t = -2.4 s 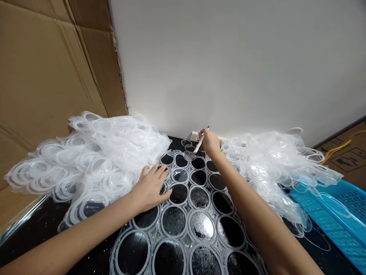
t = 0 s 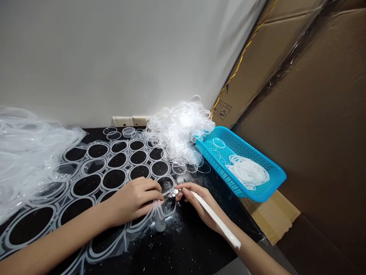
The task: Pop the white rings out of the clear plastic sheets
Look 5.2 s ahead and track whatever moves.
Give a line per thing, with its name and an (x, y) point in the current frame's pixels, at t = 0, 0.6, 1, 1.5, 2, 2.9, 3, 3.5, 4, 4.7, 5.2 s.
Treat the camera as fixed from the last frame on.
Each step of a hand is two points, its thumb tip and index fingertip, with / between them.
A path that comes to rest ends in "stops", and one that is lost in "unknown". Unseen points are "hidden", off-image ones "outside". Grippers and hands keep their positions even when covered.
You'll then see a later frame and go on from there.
white-handled metal pick tool: (208, 213) (207, 209) (242, 210) (211, 221) (205, 208) (183, 259) (185, 258) (223, 183) (218, 206) (205, 218) (207, 244)
clear plastic sheet of white rings: (97, 191) (95, 192) (99, 194) (100, 197) (100, 197) (100, 197) (100, 197) (98, 198) (99, 197) (107, 194) (107, 194)
left hand: (160, 201)/(163, 201) (162, 202)/(165, 199) (150, 239)/(168, 230) (163, 258)/(171, 244) (164, 259)/(171, 243) (168, 266)/(169, 240) (170, 269)/(169, 239) (167, 270)/(170, 238) (167, 248)/(171, 224) (171, 259)/(170, 227) (170, 248)/(169, 224)
right hand: (183, 189)/(174, 190) (180, 192)/(168, 196) (207, 186)/(191, 181) (177, 211)/(176, 234) (174, 216)/(174, 223) (170, 231)/(162, 221) (168, 229)/(161, 220) (192, 179)/(186, 178) (187, 213)/(182, 220) (175, 217)/(170, 226) (174, 223)/(166, 220)

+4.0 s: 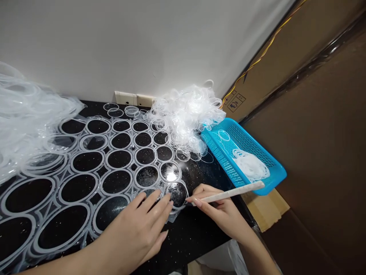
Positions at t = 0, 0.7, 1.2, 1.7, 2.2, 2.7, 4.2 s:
white-handled metal pick tool: (226, 195) (209, 205) (211, 228) (203, 235) (298, 191) (215, 176) (174, 208)
clear plastic sheet of white rings: (102, 174) (110, 172) (110, 172) (110, 172) (106, 173) (99, 175) (94, 179)
small bunch of thin white rings: hidden hidden hidden hidden hidden (157, 207) (108, 235)
left hand: (170, 228)/(174, 206) (172, 237)/(172, 209) (171, 228)/(170, 206) (164, 230)/(167, 211) (161, 227)/(166, 208) (165, 211)/(175, 204) (126, 255)/(140, 234)
right hand: (193, 199)/(186, 204) (180, 201)/(174, 209) (177, 206)/(169, 203) (176, 198)/(172, 192) (254, 157)/(249, 150) (181, 182)/(170, 185) (142, 212)/(137, 224)

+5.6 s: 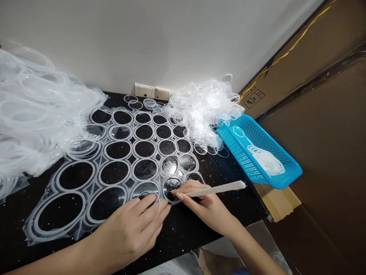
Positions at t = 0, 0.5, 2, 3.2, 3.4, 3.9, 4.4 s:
white-handled metal pick tool: (210, 191) (210, 196) (190, 235) (316, 200) (277, 187) (188, 153) (196, 152)
small bunch of thin white rings: (146, 207) (147, 206) (148, 200) (144, 198) (147, 205) (138, 180) (135, 191)
thin white ring: (173, 189) (173, 189) (171, 190) (206, 194) (214, 195) (157, 179) (158, 186)
left hand: (161, 221)/(171, 209) (164, 220)/(171, 204) (162, 219)/(168, 204) (156, 210)/(166, 193) (152, 204)/(167, 184) (126, 174)/(143, 155) (130, 178)/(143, 166)
right hand: (178, 196)/(171, 195) (179, 199)/(173, 205) (169, 192)/(161, 185) (269, 172)/(263, 165) (246, 184)/(230, 182) (172, 154)/(163, 157) (183, 152)/(172, 155)

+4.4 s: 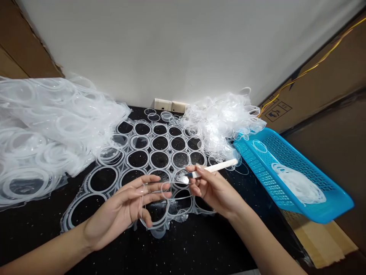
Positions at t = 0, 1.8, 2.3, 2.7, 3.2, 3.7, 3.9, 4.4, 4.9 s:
white-handled metal pick tool: (212, 169) (186, 216) (171, 257) (229, 170) (181, 204) (157, 201) (157, 202) (155, 221) (155, 231)
small bunch of thin white rings: (150, 202) hidden hidden hidden (112, 251) outside outside outside outside
thin white ring: hidden (150, 206) (152, 205) (172, 186) outside hidden hidden hidden hidden
right hand: (197, 167)/(186, 169) (154, 222)/(148, 219) (150, 231)/(140, 218) (201, 151)/(194, 146) (153, 222)/(143, 234) (123, 217)/(120, 221) (123, 217)/(120, 222) (120, 224)/(113, 230) (119, 226)/(112, 225)

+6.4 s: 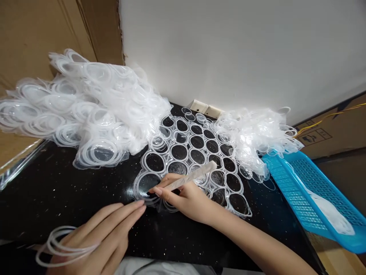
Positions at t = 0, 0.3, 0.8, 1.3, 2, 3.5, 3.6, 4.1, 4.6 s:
white-handled metal pick tool: (184, 180) (177, 180) (172, 186) (190, 195) (188, 176) (241, 128) (228, 144) (204, 164) (201, 168)
small bunch of thin white rings: (65, 247) (81, 247) (81, 253) (82, 258) (132, 211) (100, 196) (96, 192) (133, 187) (145, 193)
thin white ring: (150, 185) (150, 185) (147, 185) (152, 178) (145, 202) hidden hidden hidden hidden
left hand: (125, 232)/(144, 208) (126, 220)/(140, 200) (125, 225)/(138, 203) (118, 224)/(137, 204) (141, 215)/(144, 178) (134, 189)/(143, 172) (140, 190)/(144, 164) (158, 191)/(171, 182) (165, 196)/(170, 181)
right hand: (156, 190)/(152, 194) (151, 188)/(147, 193) (145, 191)/(142, 199) (169, 166)/(163, 158) (160, 187)/(140, 194) (204, 131)/(197, 131) (195, 151)/(185, 154) (181, 167)/(175, 174) (178, 172)/(174, 178)

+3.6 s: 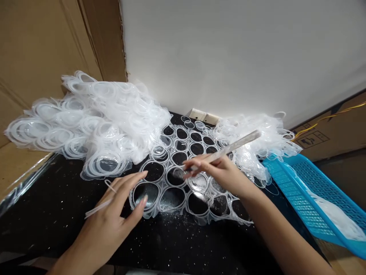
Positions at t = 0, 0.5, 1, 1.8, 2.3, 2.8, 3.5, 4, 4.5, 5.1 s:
white-handled metal pick tool: (224, 151) (204, 171) (202, 174) (202, 177) (200, 188) (251, 171) (236, 201) (246, 181) (227, 184) (217, 220)
clear plastic sheet of white rings: (189, 170) (189, 170) (189, 170) (189, 170) (190, 171) (198, 173) stops
small bunch of thin white rings: (103, 202) (137, 196) (148, 202) (147, 203) (144, 206) (157, 194) (149, 207) (180, 208) (178, 198) (178, 199)
thin white ring: hidden (178, 177) (178, 177) (178, 177) (177, 178) (214, 198) (194, 217) hidden hidden hidden
left hand: (143, 198)/(146, 172) (160, 199)/(173, 190) (168, 204)/(172, 189) (168, 203)/(172, 189) (165, 204)/(171, 191) (184, 207)/(182, 177) (174, 217)/(177, 194) (185, 192)/(183, 173) (193, 209)/(196, 194) (190, 209)/(192, 194)
right hand: (194, 159)/(185, 162) (182, 175)/(176, 182) (180, 179)/(176, 185) (180, 181)/(176, 185) (189, 171)/(183, 165) (225, 177)/(211, 180) (220, 216)/(207, 228) (223, 187)/(208, 193) (209, 188)/(202, 191) (203, 192)/(195, 185)

